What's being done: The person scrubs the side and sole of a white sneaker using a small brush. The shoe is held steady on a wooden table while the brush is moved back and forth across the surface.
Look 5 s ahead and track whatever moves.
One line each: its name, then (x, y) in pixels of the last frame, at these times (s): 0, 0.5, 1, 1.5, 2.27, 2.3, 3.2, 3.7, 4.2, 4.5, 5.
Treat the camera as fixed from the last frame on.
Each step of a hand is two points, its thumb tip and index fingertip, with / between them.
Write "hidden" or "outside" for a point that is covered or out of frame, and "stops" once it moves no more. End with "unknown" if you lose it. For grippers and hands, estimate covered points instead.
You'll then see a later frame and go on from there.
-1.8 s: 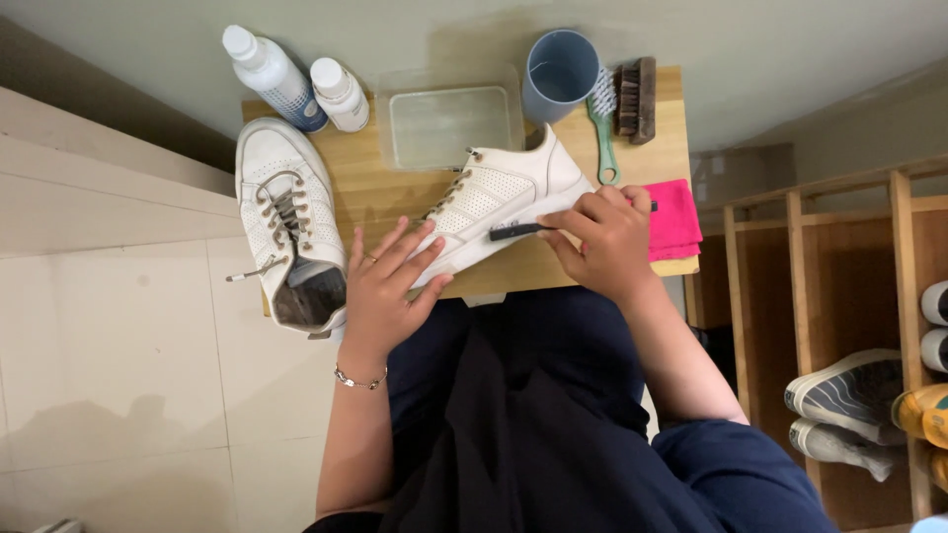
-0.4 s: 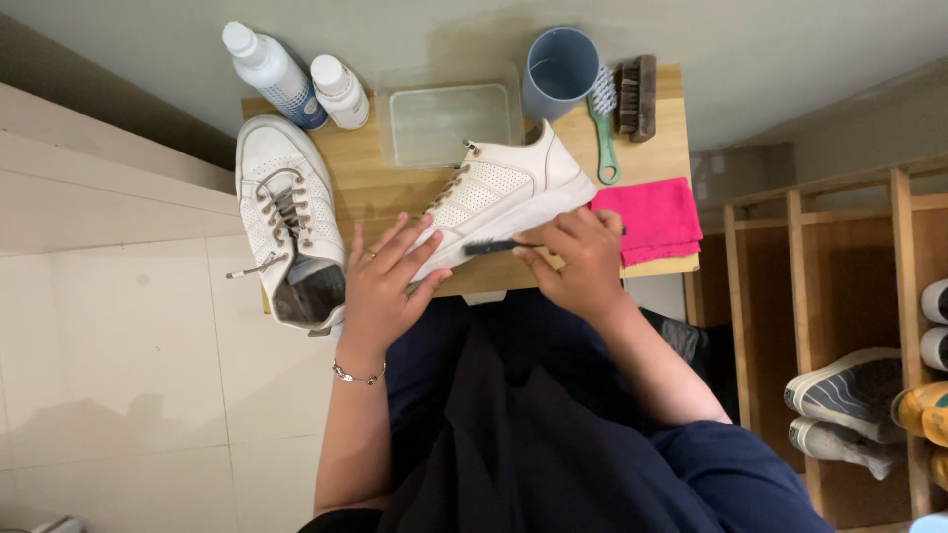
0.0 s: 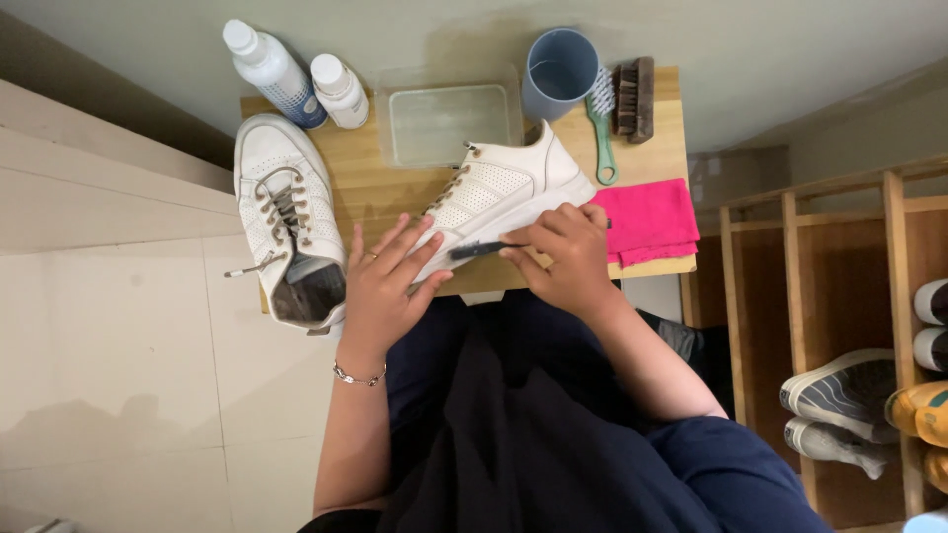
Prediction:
small black toothbrush: (492, 246) (491, 244) (489, 244) (499, 242) (529, 226) (528, 224) (544, 222) (544, 224) (539, 239) (524, 244) (532, 242)
right hand: (504, 249)/(508, 241) (501, 245)/(507, 239) (499, 244)/(503, 238) (512, 240)/(517, 234) (538, 227)/(541, 221) (536, 226)/(540, 220) (554, 226)/(561, 223) (550, 226)/(560, 224) (569, 260)/(553, 247) (555, 270)/(541, 260) (558, 266)/(546, 258)

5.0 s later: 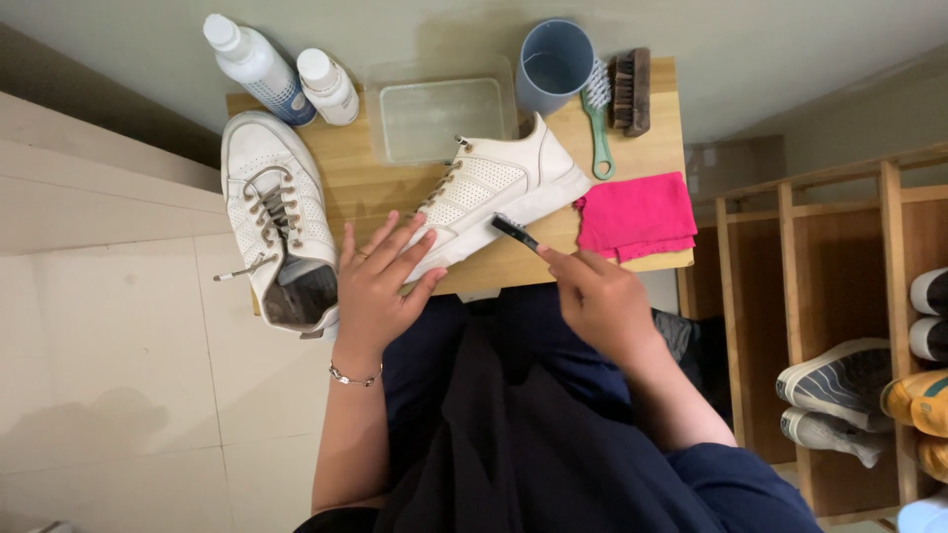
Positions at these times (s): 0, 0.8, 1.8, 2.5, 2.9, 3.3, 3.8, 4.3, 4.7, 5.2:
small black toothbrush: (527, 240) (525, 238) (542, 232) (563, 215) (573, 214) (573, 220) (582, 214) (582, 214) (573, 224) (577, 221)
right hand: (555, 265)/(542, 256) (552, 265)/(540, 255) (570, 258)/(557, 249) (589, 248)/(576, 233) (597, 245)/(586, 231) (604, 244)/(589, 234) (609, 242)/(596, 230) (611, 241)/(599, 227) (605, 250)/(593, 238) (607, 248)/(595, 234)

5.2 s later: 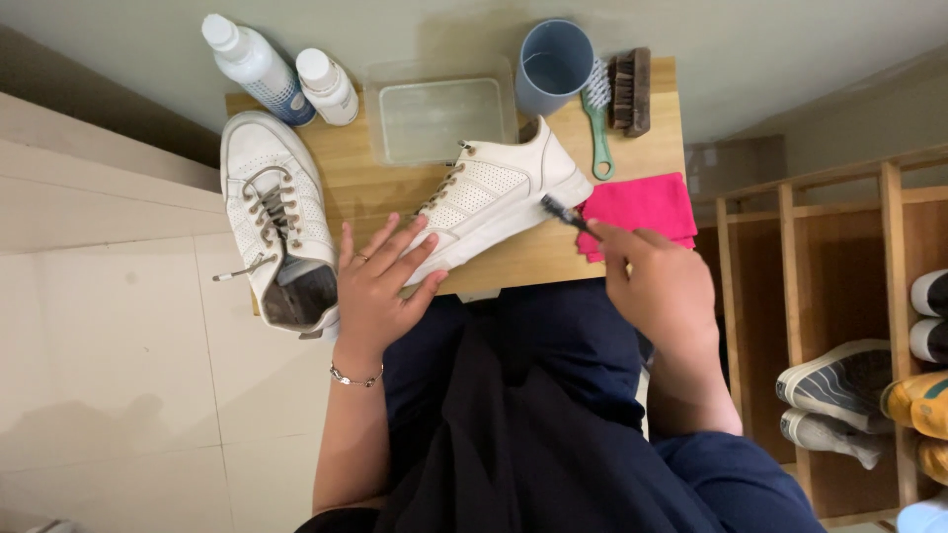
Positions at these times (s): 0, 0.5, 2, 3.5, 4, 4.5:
small black toothbrush: (576, 221) (578, 219) (525, 233) (498, 263) stops
right hand: (606, 248)/(595, 234) (607, 249)/(596, 234) (550, 260)/(538, 248) (534, 274)/(522, 265) (532, 282)/(517, 271) (528, 280)/(514, 269)

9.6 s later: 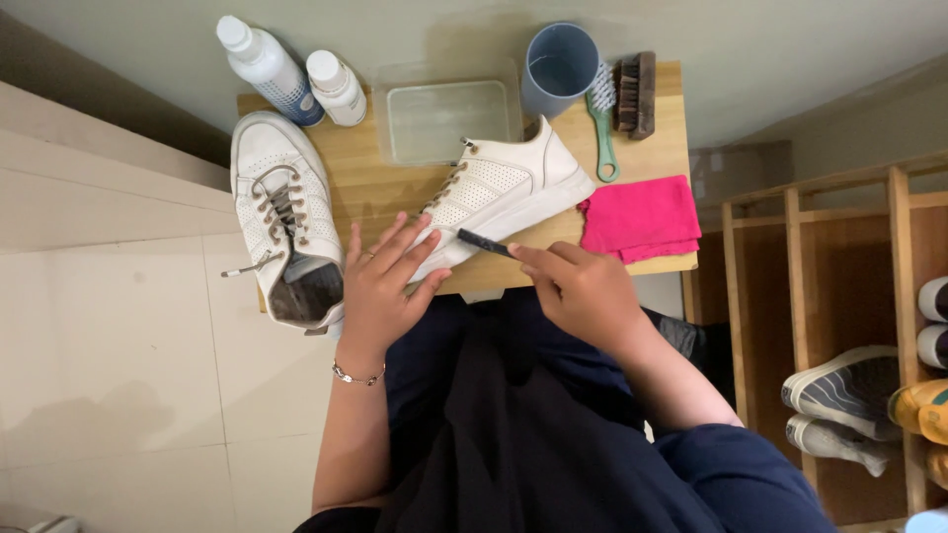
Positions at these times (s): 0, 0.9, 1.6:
small black toothbrush: (496, 247) (510, 243) (515, 254)
right hand: (528, 266)/(514, 258) (537, 263)/(526, 252) (550, 269)/(537, 259)

